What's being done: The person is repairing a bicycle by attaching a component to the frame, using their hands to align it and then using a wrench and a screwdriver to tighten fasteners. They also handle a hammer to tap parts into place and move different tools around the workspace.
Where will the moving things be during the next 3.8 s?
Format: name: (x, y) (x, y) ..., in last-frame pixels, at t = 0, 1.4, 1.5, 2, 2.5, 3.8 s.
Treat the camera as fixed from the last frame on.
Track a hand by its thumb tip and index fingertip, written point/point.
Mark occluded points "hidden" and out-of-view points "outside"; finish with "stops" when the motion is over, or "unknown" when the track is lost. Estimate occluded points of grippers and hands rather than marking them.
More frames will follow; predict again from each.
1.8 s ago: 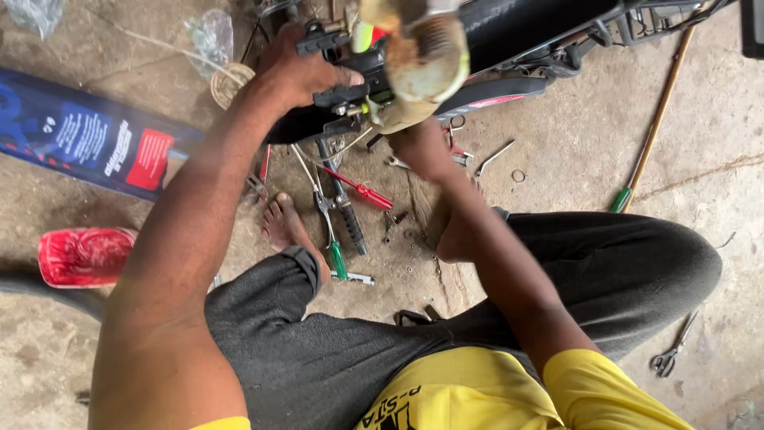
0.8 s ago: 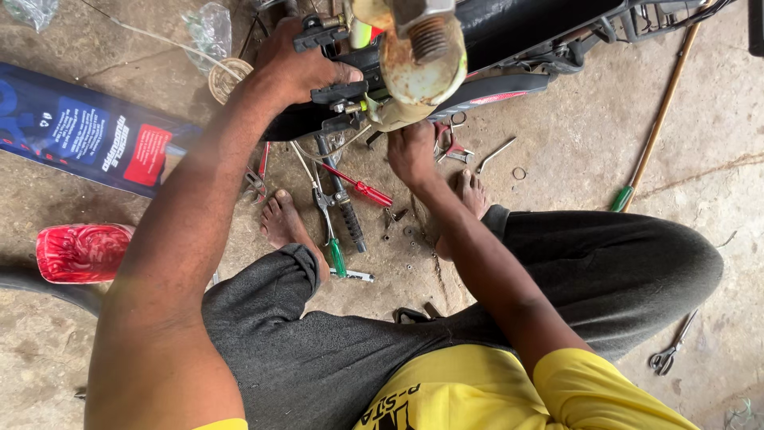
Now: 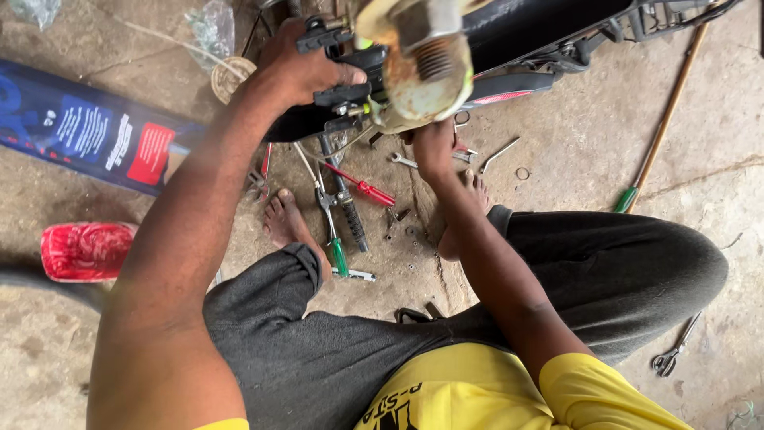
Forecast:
black bicycle frame with pale fork and mudguard: (495, 30) (428, 48) (444, 46) (436, 22) (432, 36) (423, 36)
left hand: (359, 83)/(341, 42) (362, 73)/(357, 50) (357, 74)/(353, 53) (314, 91)/(307, 85) (310, 103)/(316, 99) (270, 109)/(295, 82)
right hand: (417, 114)/(408, 109) (373, 117)/(375, 111) (381, 120)/(382, 111) (359, 139)/(361, 115) (369, 137)/(365, 122) (377, 139)/(374, 114)

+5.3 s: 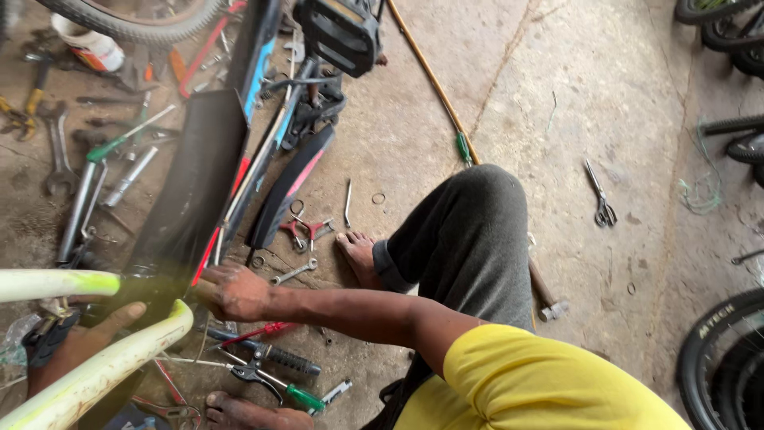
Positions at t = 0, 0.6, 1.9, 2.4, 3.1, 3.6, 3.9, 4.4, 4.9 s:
black bicycle frame with pale fork and mudguard: (197, 185) (218, 165) (197, 175) (196, 173) (196, 181) (204, 185) (195, 189) (185, 196) (188, 195)
left hand: (155, 303)/(160, 266) (139, 284)/(124, 252) (166, 257)/(134, 256) (164, 258)/(128, 252) (164, 258)/(129, 249) (169, 258)/(130, 254) (164, 260)/(127, 260) (161, 262)/(125, 247) (162, 258)/(128, 246)
right hand: (207, 300)/(183, 289) (229, 269)/(221, 261) (225, 249)/(221, 245) (233, 244)/(229, 240) (221, 255)/(218, 252) (229, 251)/(229, 248) (243, 253)/(242, 255) (219, 259)/(214, 258) (218, 253)/(214, 249)

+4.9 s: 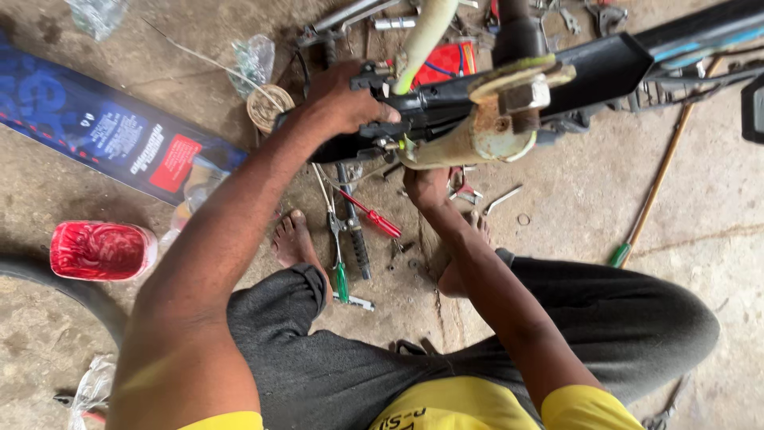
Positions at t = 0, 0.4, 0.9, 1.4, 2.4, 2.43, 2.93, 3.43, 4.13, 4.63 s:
black bicycle frame with pale fork and mudguard: (460, 102) (474, 95) (477, 96) (473, 102) (522, 95) (524, 96) (530, 102) (472, 95) (476, 95) (484, 99)
left hand: (396, 124)/(381, 92) (396, 122)/(376, 90) (395, 123)/(374, 94) (398, 125)/(376, 88) (369, 61)/(373, 47) (378, 57)/(379, 49) (409, 76)/(396, 74) (398, 65)/(387, 75) (392, 62)/(389, 71) (395, 68)/(393, 72)
right hand: (412, 156)/(412, 150) (428, 160)/(425, 157) (418, 163)/(416, 161) (410, 157)/(407, 151) (424, 165)/(418, 157) (423, 163)/(417, 153) (409, 153)/(408, 146) (419, 161)/(416, 164) (409, 160)/(404, 159) (423, 160)/(419, 159)

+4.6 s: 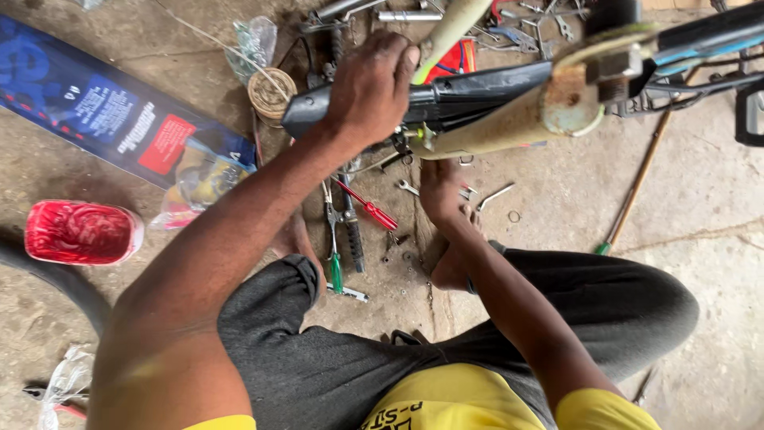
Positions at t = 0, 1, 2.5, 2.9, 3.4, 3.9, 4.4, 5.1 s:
black bicycle frame with pale fork and mudguard: (501, 90) (492, 85) (531, 96) (570, 93) (496, 93) (494, 84) (483, 94) (491, 97)
left hand: (414, 51)/(409, 56) (410, 51)/(401, 60) (406, 58)/(413, 34) (413, 48)/(407, 55) (412, 42)/(409, 48) (414, 44)/(410, 38) (410, 45)/(406, 50) (418, 51)/(411, 49)
right hand: (426, 151)/(422, 150) (421, 154)/(422, 140) (421, 154)/(420, 146) (414, 143)/(415, 135) (431, 138)/(428, 141) (427, 141)/(419, 135) (425, 147)/(420, 144) (407, 131)/(402, 132)

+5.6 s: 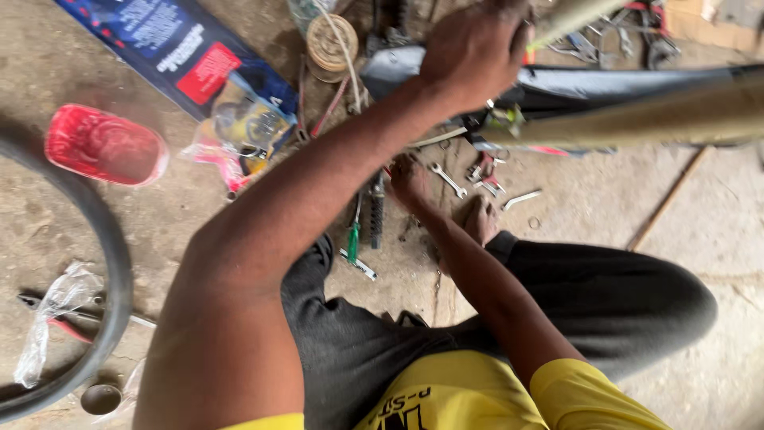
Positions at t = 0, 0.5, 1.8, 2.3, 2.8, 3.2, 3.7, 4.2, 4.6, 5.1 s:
black bicycle frame with pale fork and mudguard: (609, 90) (620, 97) (616, 99) (660, 122) (600, 103) (597, 99) (598, 92) (598, 102) (603, 103) (601, 93)
small steel socket wrench: hidden hidden (369, 210) (458, 136) (450, 128) (437, 128) (438, 125) (440, 123) (445, 124) (449, 129)
left hand: (531, 27)/(519, 17) (548, 42)/(542, 29) (538, 27)/(515, 18) (541, 29)/(524, 23) (526, 26)/(510, 30) (524, 26)/(511, 29) (518, 26)/(503, 28) (533, 32)/(512, 24) (529, 36)/(510, 30) (521, 31)/(512, 28)
right hand: (383, 165)/(388, 168) (357, 128)/(359, 126) (377, 204)/(366, 204) (452, 138)/(431, 139) (455, 123)/(448, 130) (442, 127)/(430, 131) (395, 59)/(389, 65) (436, 128)/(421, 139) (447, 121)/(429, 137) (441, 133)/(442, 140)

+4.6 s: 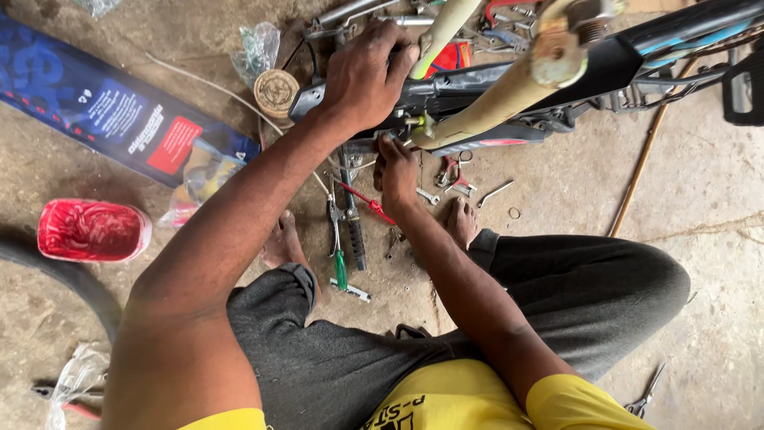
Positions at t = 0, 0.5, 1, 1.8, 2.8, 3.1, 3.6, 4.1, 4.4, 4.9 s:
black bicycle frame with pale fork and mudguard: (489, 87) (485, 79) (485, 83) (527, 84) (527, 84) (524, 82) (479, 81) (486, 80) (504, 94) (606, 104)
small steel socket wrench: (384, 140) (385, 142) (383, 140) hidden (420, 211) (413, 202) (420, 181) (423, 174) (400, 174) hidden
left hand: (414, 52)/(400, 50) (407, 49)/(400, 49) (408, 50)/(401, 50) (358, 85)/(358, 82) (375, 108)/(358, 101) (384, 114)/(387, 113) (390, 126)/(380, 118) (388, 120)/(383, 114) (385, 131)/(380, 126) (371, 117)/(381, 118)
right hand: (385, 137)/(374, 154) (379, 147)/(382, 153) (373, 143)/(379, 149) (357, 218)/(356, 223) (408, 230)/(399, 231) (398, 225)/(389, 225) (398, 193)/(388, 192) (403, 188)/(392, 185) (404, 186)/(397, 192) (396, 177)/(393, 160)

